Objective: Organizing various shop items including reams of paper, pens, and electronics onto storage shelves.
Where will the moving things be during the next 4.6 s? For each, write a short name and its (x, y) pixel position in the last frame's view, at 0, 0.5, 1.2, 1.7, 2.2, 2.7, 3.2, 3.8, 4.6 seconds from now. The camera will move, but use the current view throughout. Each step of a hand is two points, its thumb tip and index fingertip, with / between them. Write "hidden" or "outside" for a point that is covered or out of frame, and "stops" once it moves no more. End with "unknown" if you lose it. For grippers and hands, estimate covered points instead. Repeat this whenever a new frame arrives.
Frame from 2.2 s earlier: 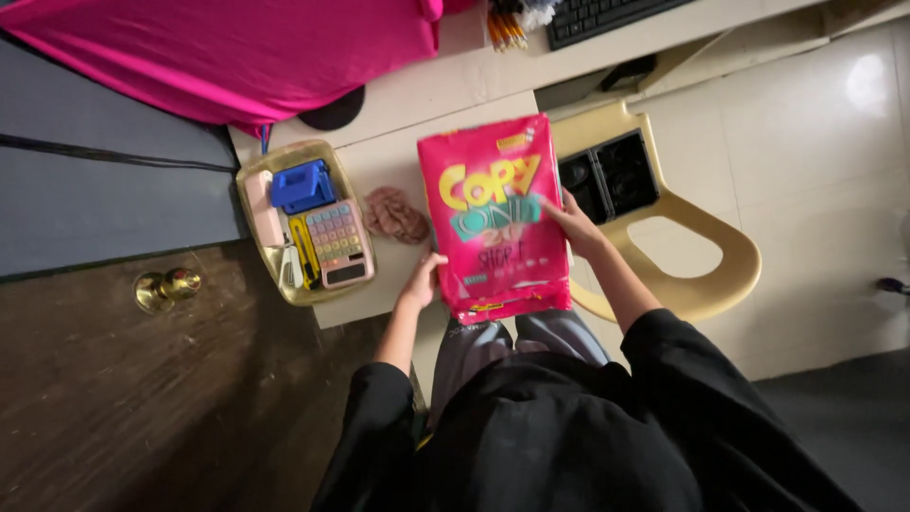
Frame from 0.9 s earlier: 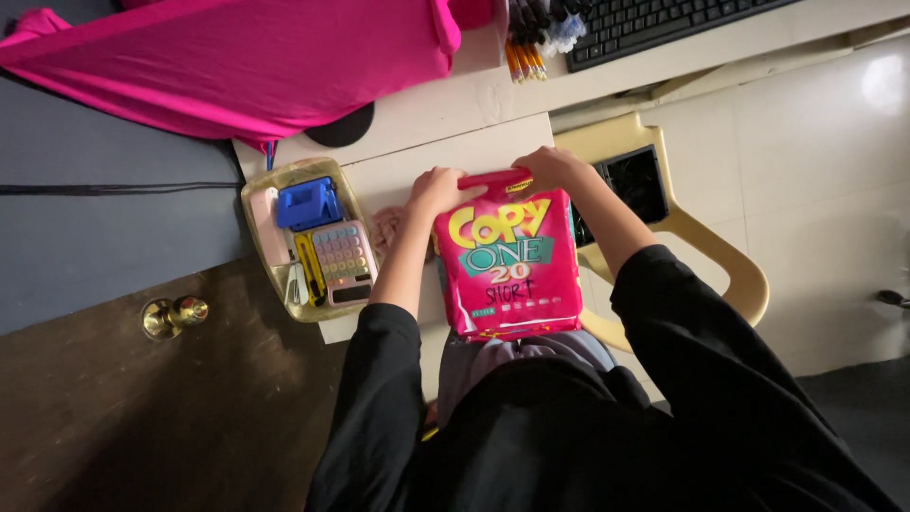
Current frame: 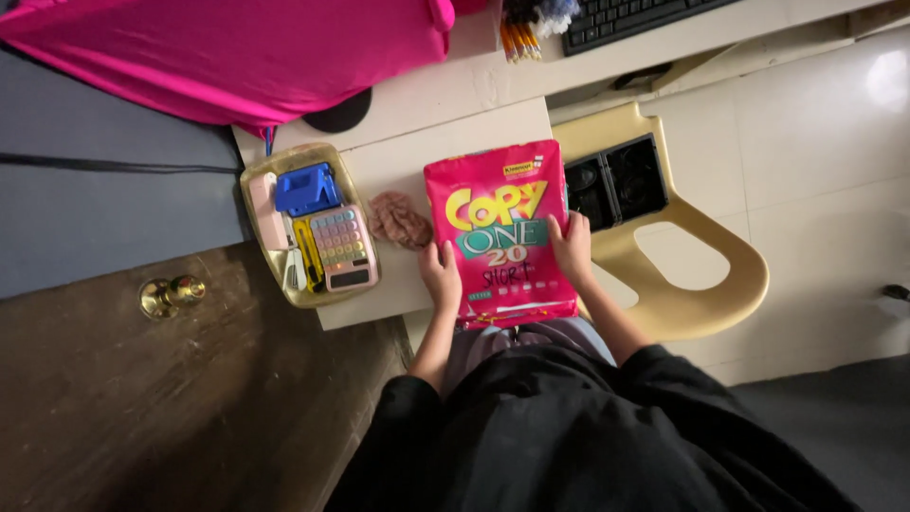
stack of pink copy paper reams: (500, 235) (499, 233) (500, 234) (501, 231) (504, 242) (516, 266) (490, 219) stops
left hand: (448, 242)/(441, 241) (460, 250)/(436, 240) (446, 242)/(450, 257) (443, 241)/(456, 250) (444, 250)/(453, 252) (455, 262)/(457, 260) (423, 223)/(439, 219) stops
right hand: (551, 218)/(568, 211) (537, 232)/(573, 214) (538, 239)/(569, 241) (540, 241)/(567, 255) (546, 252)/(554, 253) (569, 276)/(561, 276) (545, 235)/(544, 233) stops

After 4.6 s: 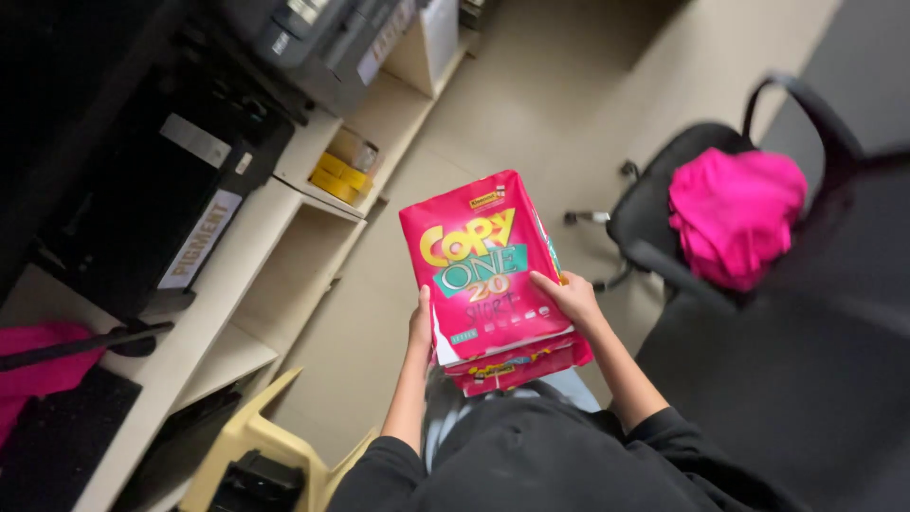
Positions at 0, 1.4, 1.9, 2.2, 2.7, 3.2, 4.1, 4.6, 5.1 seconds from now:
stack of pink copy paper reams: (489, 280) (510, 276) (517, 271) (520, 273) (511, 266) (511, 246) (507, 251) (505, 240) (508, 233)
left hand: (424, 287)/(446, 292) (436, 285)/(451, 298) (438, 283)/(452, 292) (454, 301)/(467, 302) (458, 316)/(470, 319) (451, 301)/(465, 309) (447, 330)/(454, 348) (442, 336)/(453, 343) (447, 326)/(447, 343)
right hand: (537, 274)/(548, 284) (546, 271)/(550, 283) (548, 265)/(549, 279) (549, 267)/(552, 281) (548, 287)/(550, 296) (555, 278)/(553, 293) (560, 308)/(552, 324) (572, 311)/(568, 320) (578, 337)/(575, 334)

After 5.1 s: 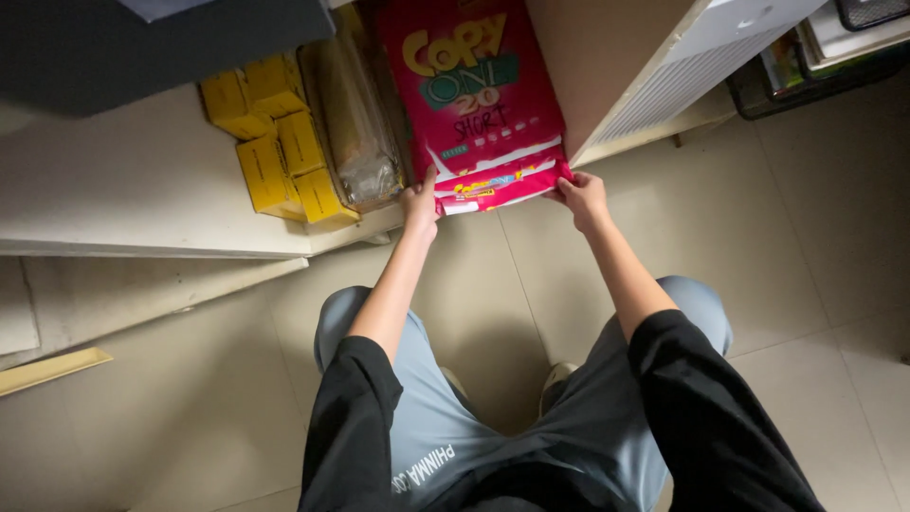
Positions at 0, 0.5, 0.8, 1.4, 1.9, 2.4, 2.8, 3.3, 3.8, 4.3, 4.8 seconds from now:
stack of pink copy paper reams: (473, 97) (474, 91) (497, 76) outside stops
left hand: (430, 166)/(429, 187) (436, 159)/(435, 176) (465, 141)/(463, 150) outside outside outside outside outside outside (853, 84)/(817, 96) (644, 91)/(621, 100)
right hand: (558, 176)/(553, 176) (562, 174)/(569, 179) (586, 158)/(588, 164) outside outside outside outside outside outside (840, 8)/(799, 10) (637, 36)/(601, 36)

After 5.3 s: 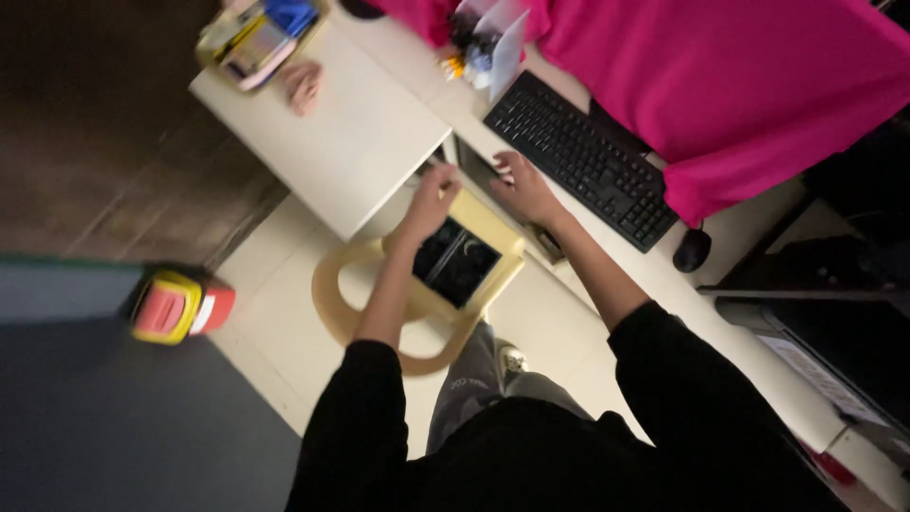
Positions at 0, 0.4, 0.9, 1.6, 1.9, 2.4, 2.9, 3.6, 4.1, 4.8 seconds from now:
clear holder with pens and pencils: (485, 43) (493, 54) (478, 72) (487, 214) (575, 373) outside outside outside outside (788, 500)
left hand: (458, 184)/(454, 167) (467, 32)/(457, 9) (451, 29)/(448, 29) (472, 188)/(471, 178) (576, 365)/(577, 353) outside outside outside (758, 493)/(764, 485) (748, 485)/(784, 462)
right hand: (491, 181)/(497, 157) (504, 72)/(524, 31) (485, 84)/(521, 24) (527, 238)/(552, 164) (609, 429)/(661, 380) outside outside outside outside outside/(824, 502)

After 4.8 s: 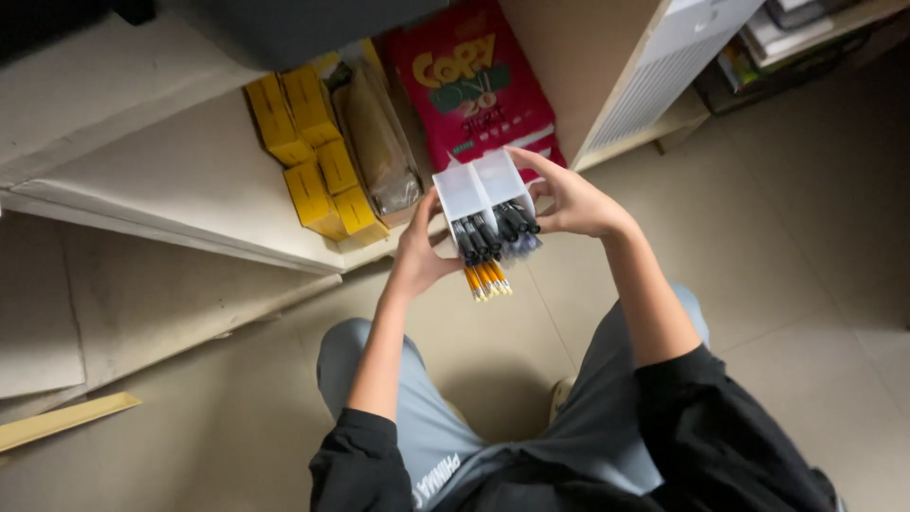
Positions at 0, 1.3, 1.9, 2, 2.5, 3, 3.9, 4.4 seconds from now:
clear holder with pens and pencils: (486, 215) (528, 40) (542, 51) (542, 51) hidden hidden hidden hidden
left hand: (475, 261)/(438, 183) (511, 83)/(476, 31) (486, 235)/(472, 193) (481, 239)/(469, 196) (466, 258)/(455, 221) (257, 330)/(250, 236) unknown
right hand: (526, 232)/(504, 152) (523, 152)/(521, 130) (492, 237)/(483, 205) (486, 238)/(480, 206) (483, 244)/(475, 186) (288, 329)/(214, 159) unknown

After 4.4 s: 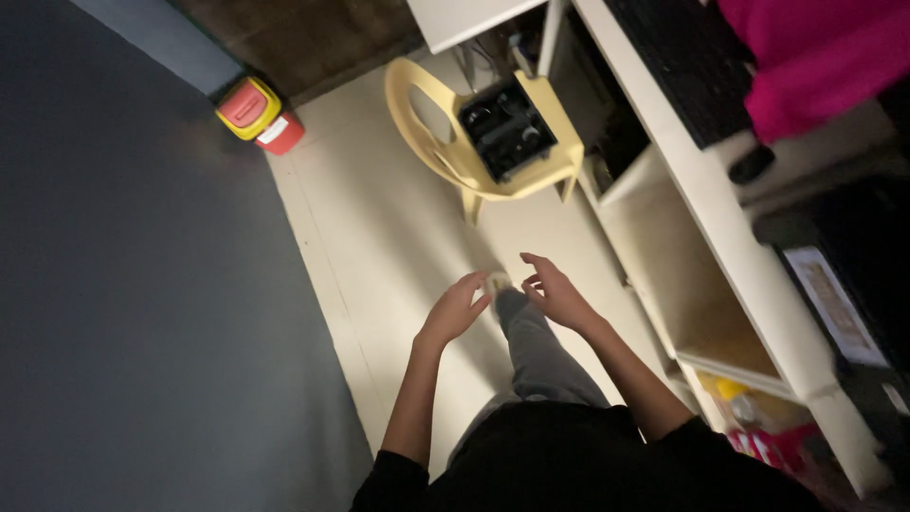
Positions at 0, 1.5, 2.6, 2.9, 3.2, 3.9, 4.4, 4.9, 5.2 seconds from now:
black compartment tray: (506, 129) (507, 140) (517, 118) (531, 68) outside outside outside stops
left hand: (493, 294)/(486, 272) (474, 131)/(479, 111) (473, 95)/(473, 88) (481, 40)/(477, 35) outside outside outside (475, 12)/outside (473, 113)/(489, 108)
right hand: (523, 286)/(523, 256) (509, 186)/(529, 183) (547, 157)/(558, 156) (576, 105)/(586, 108) (552, 21)/(566, 26) outside outside (503, 55)/(528, 55) (480, 157)/(504, 162)

